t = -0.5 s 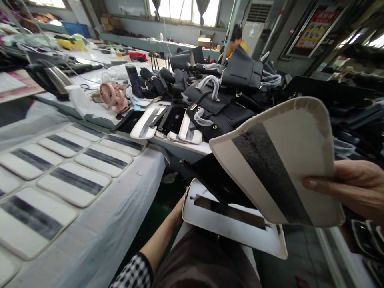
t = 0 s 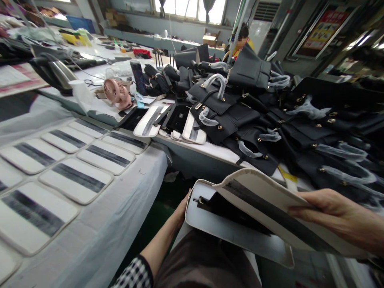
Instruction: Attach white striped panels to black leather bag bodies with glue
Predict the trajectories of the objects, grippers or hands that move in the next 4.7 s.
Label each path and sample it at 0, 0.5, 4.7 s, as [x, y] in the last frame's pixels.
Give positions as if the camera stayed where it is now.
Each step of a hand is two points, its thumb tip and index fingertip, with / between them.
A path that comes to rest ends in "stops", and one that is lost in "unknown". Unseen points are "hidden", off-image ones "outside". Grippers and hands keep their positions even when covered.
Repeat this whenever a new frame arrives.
black leather bag body with white slotted base: [231, 226] hidden [235, 248]
white panel with dark stripe: [263, 198] [245, 216] [248, 217]

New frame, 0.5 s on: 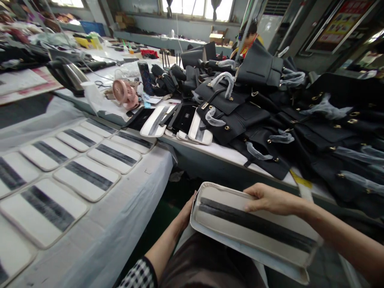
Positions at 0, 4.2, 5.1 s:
black leather bag body with white slotted base: hidden [243, 256] [244, 243]
right hand: [246, 210]/[253, 211] [201, 212]/[205, 193] [210, 209]/[211, 187]

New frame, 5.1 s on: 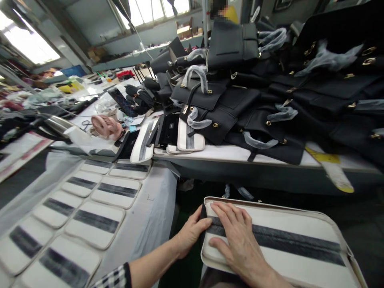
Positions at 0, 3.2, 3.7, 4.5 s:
black leather bag body with white slotted base: [270, 276] [265, 254] [262, 252] [258, 250]
white panel with dark stripe: [276, 240] [261, 235] [260, 234] [253, 234]
left hand: [210, 220]/[214, 205] outside/[355, 263] [340, 271]/[353, 264] [336, 263]/[352, 263]
right hand: [219, 233]/[211, 206] [370, 247]/[329, 238] [358, 262]/[343, 243] [355, 275]/[334, 256]

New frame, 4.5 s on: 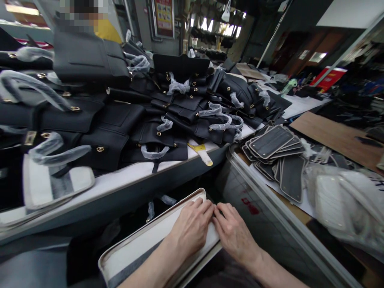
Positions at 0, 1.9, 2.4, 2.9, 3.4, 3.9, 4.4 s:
black leather bag body with white slotted base: [168, 260] [160, 222] [151, 235] [154, 234] [154, 217] [177, 274] [172, 271]
white panel with dark stripe: [162, 248] [184, 225] [191, 217] [193, 218] [173, 237] [173, 246] [169, 247]
left hand: [209, 220]/[216, 211] [178, 220]/[189, 193] [184, 215]/[191, 198] [186, 217]/[192, 203] [187, 218]/[191, 202] [141, 240]/[143, 229] [136, 239]/[142, 228]

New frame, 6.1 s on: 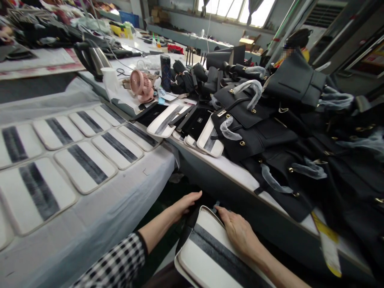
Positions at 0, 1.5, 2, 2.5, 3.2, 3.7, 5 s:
black leather bag body with white slotted base: [192, 228] [184, 237] [186, 231] [189, 236] [251, 244] [245, 234] outside
white panel with dark stripe: [222, 258] [222, 262] [220, 256] [235, 268] [248, 277] [243, 270] [251, 287]
left hand: [204, 195]/[207, 199] [208, 221]/[211, 216] unknown
right hand: [221, 212]/[214, 210] [208, 209]/[201, 209] [208, 210]/[204, 221] [212, 214]/[205, 215] [282, 268]/[262, 246] [273, 259]/[259, 246] unknown

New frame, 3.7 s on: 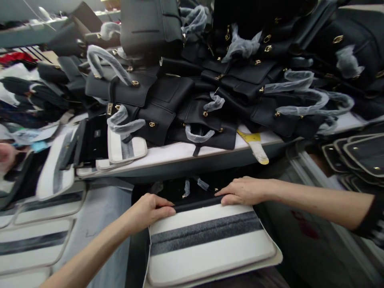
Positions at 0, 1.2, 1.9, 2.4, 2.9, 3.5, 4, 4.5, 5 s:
black leather bag body with white slotted base: [198, 202] [213, 282] [211, 271] [209, 277] [212, 275] [225, 275] [218, 278] [211, 277] [213, 275]
white panel with dark stripe: [207, 234] [211, 247] [211, 243] [207, 244] [209, 241] [208, 240] stops
left hand: [175, 210]/[176, 209] [253, 262]/[248, 268] [249, 255]/[248, 265] [249, 258]/[248, 267] [245, 275]/[247, 263] [214, 287]/[216, 284] [200, 283]/[201, 287] [200, 272]/[199, 280] [199, 273]/[198, 281]

